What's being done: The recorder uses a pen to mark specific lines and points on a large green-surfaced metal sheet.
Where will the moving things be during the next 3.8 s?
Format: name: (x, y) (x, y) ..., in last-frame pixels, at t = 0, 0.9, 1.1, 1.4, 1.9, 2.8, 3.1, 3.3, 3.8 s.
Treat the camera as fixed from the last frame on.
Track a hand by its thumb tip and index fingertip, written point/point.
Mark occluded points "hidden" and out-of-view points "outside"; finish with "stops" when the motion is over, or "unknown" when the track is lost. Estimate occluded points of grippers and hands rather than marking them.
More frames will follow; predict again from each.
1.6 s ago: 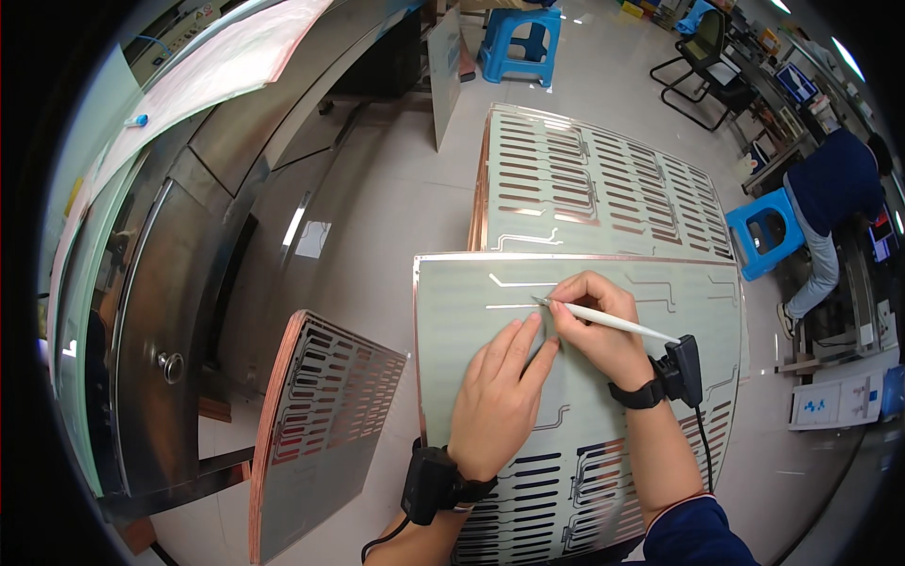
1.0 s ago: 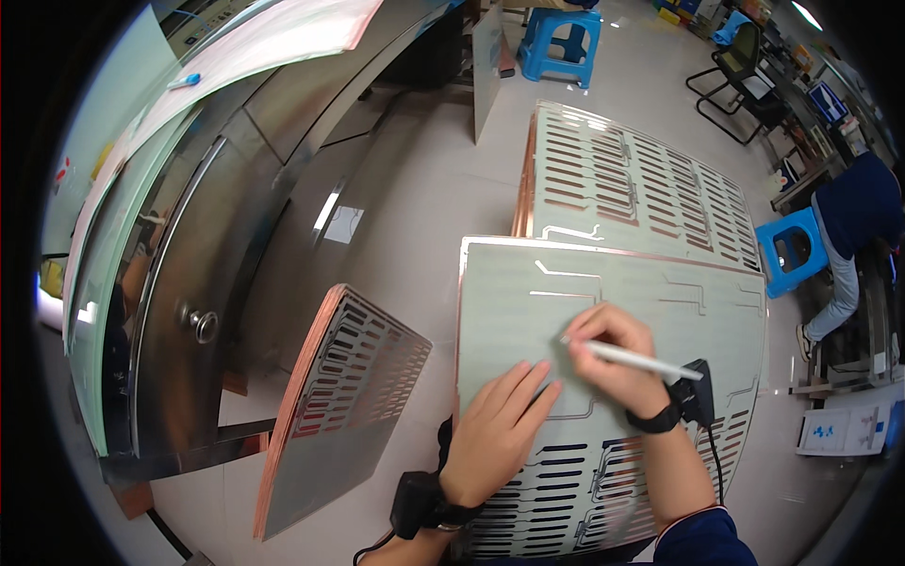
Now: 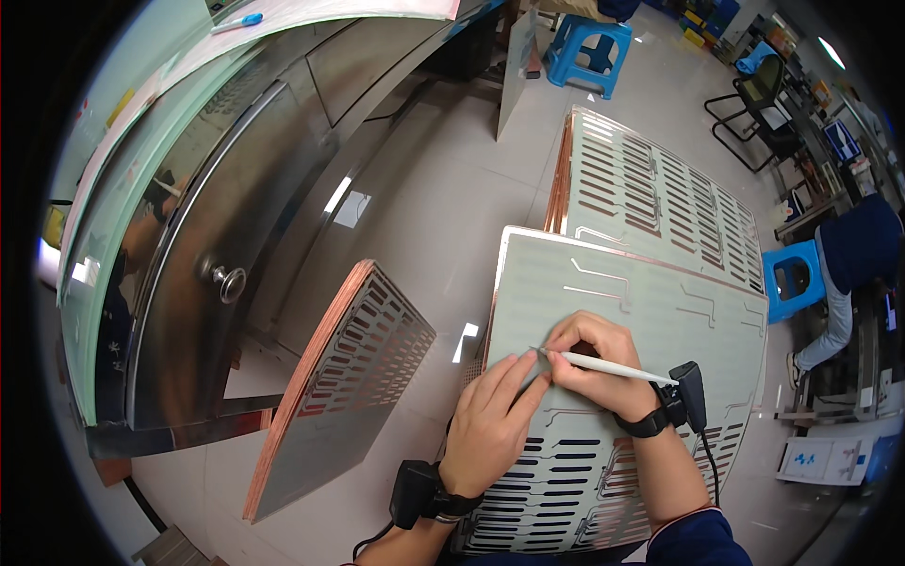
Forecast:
white pen-shaped tool: (604, 365) (596, 363) (594, 362) (621, 360) (723, 333) (614, 338) (674, 356) (755, 420) (744, 471)
green sheet with copper traces: (622, 389) (620, 389) (619, 389) (623, 389) (618, 395) (616, 400) (616, 392) (620, 382) (604, 379)
left hand: (520, 404)/(544, 374) (519, 405)/(545, 371) (518, 405)/(544, 373) (525, 401)/(542, 360) (612, 487)/(629, 476) (533, 370)/(555, 333) (513, 342)/(517, 287) (531, 325)/(537, 274) (654, 501)/(680, 491)
right hand: (552, 357)/(558, 352) (540, 356)/(548, 351) (538, 352)/(546, 347) (562, 342)/(567, 341) (696, 311)/(697, 309) (566, 318)/(568, 300) (682, 339)/(695, 310) (763, 405)/(771, 397) (754, 446)/(757, 428)

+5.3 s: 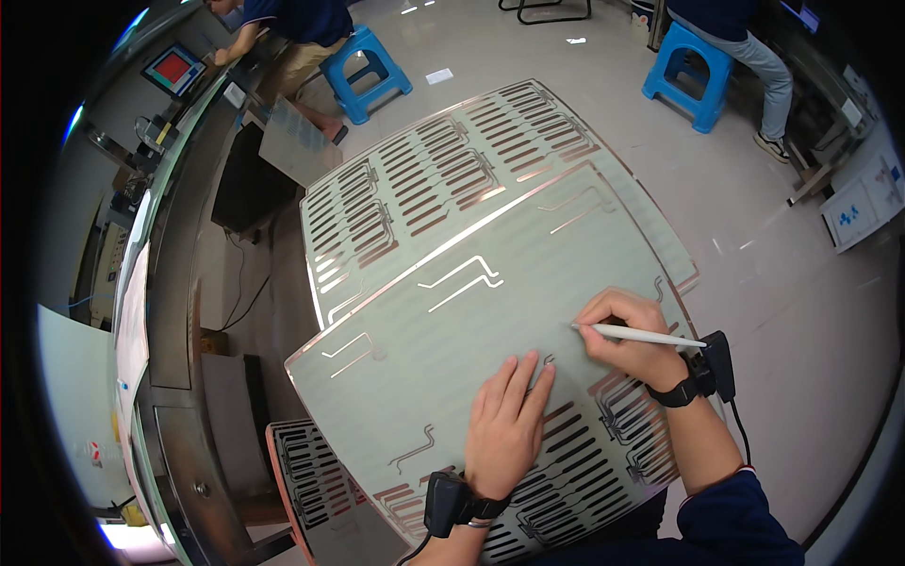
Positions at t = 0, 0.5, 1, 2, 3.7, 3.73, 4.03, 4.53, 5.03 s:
white pen-shaped tool: (636, 334) (630, 329) (715, 266) (776, 273) hidden hidden hidden hidden hidden
green sheet with copper traces: (502, 368) (500, 368) (498, 368) (507, 365) (529, 403) (530, 408) (521, 407) (544, 406) (558, 401)
left hand: (535, 406)/(551, 368) (553, 387)/(571, 348) (648, 387)/(664, 358) (671, 374)/(688, 336) (334, 497)/(344, 466) (336, 497)/(347, 469) (347, 501)/(357, 465) (356, 493)/(363, 458) (366, 499)/(373, 466)
right hand: (580, 332)/(587, 329) (580, 320)/(586, 315) (669, 240)/(667, 238) (757, 237)/(752, 234) (788, 272)/(775, 228) (789, 276)/(776, 232) (779, 305)/(765, 259) (774, 353)/(759, 304) (760, 377)/(743, 330)

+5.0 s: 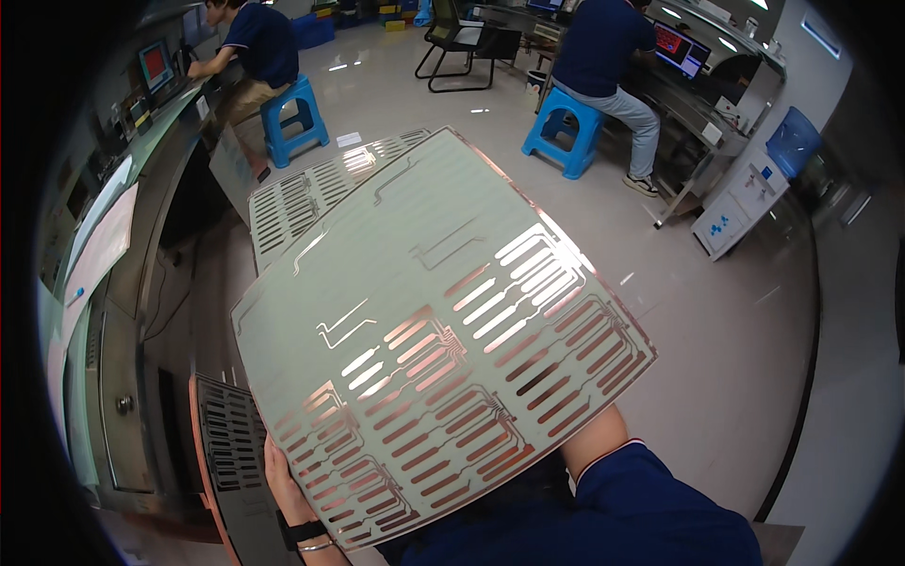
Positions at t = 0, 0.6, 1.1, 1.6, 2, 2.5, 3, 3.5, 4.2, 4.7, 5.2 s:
white pen-shaped tool: hidden hidden hidden hidden hidden hidden hidden hidden hidden (305, 472) (529, 252)
green sheet with copper traces: (424, 323) (438, 313) (438, 314) (415, 326) (392, 340) (356, 349) (359, 330) (371, 332) (283, 471) (273, 480) (234, 448)
green sheet with copper traces: (318, 198) (318, 198) (318, 198) (318, 198) (318, 198) (318, 198) (318, 198) (318, 198) (318, 198) (318, 198) (373, 233)
left hand: (270, 444)/(278, 419) (273, 452)/(280, 430) (282, 459)/(284, 444) (285, 469)/(288, 450) (272, 473)/(272, 449) (265, 459)/(261, 433) (268, 468)/(263, 443) (275, 473)/(269, 453) (357, 542)/(361, 525) (337, 545)/(335, 528) (251, 378)/(257, 367)

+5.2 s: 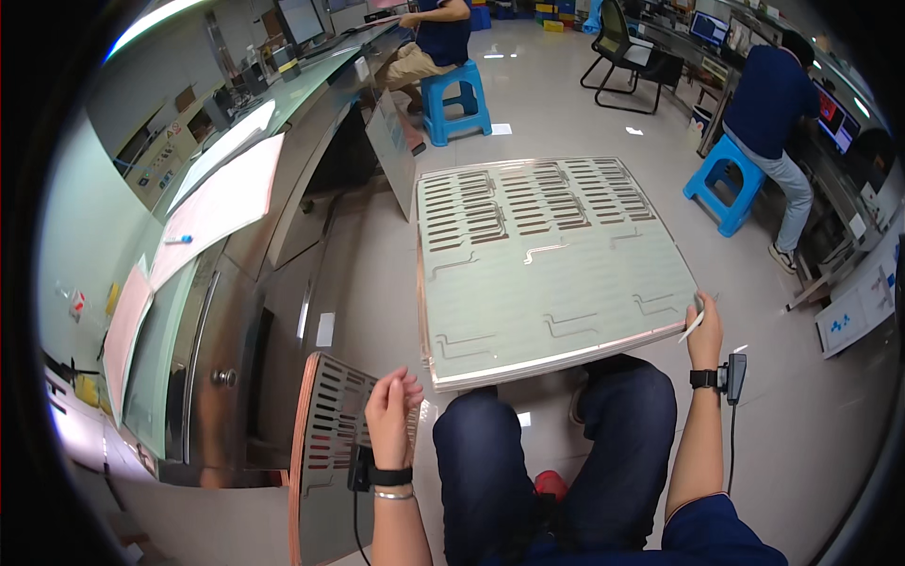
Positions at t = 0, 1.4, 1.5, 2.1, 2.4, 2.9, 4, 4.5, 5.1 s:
white pen-shaped tool: (696, 323) (674, 394) (675, 396) (666, 399) stops
green sheet with copper traces: (549, 255) (523, 325) (523, 326) (516, 328) (513, 327) (511, 327) (512, 326) (514, 327) (524, 324)
left hand: (390, 377)/(398, 365) (388, 424)/(402, 439) stops
right hand: (691, 308)/(700, 293) (638, 390)/(640, 382) (638, 391)/(640, 382) (633, 386)/(641, 385) (636, 393)/(645, 393) (636, 390)/(646, 390) (633, 400)/(642, 399) (630, 401)/(642, 401) (626, 392)/(632, 389)

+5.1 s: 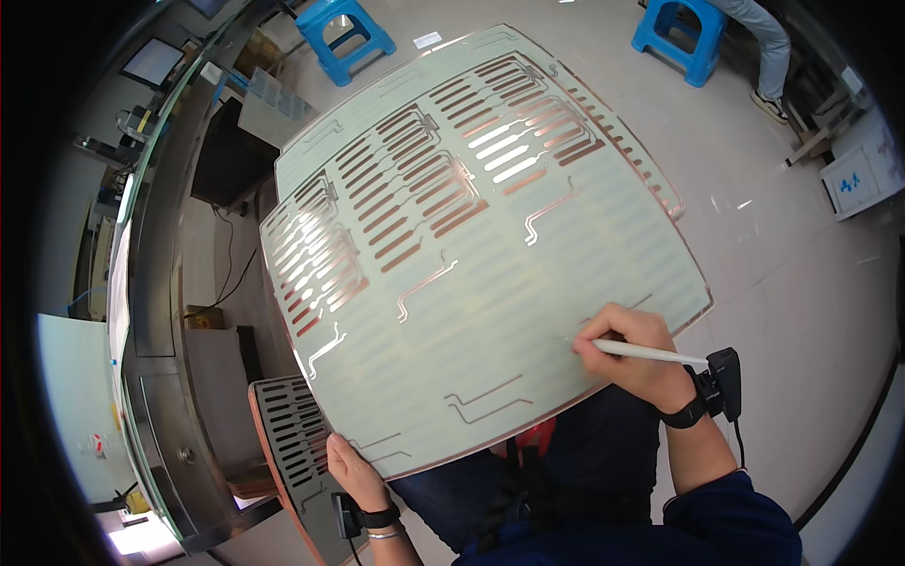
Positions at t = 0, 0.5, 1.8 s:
white pen-shaped tool: (636, 351) (565, 511) (555, 456)
green sheet with copper traces: (464, 255) (462, 252) (454, 304)
left hand: (331, 435)/(353, 431) (331, 437)/(355, 439) (524, 484)/(520, 451)
right hand: (575, 350)/(583, 345) (518, 523)/(492, 519) (529, 444)/(513, 432)

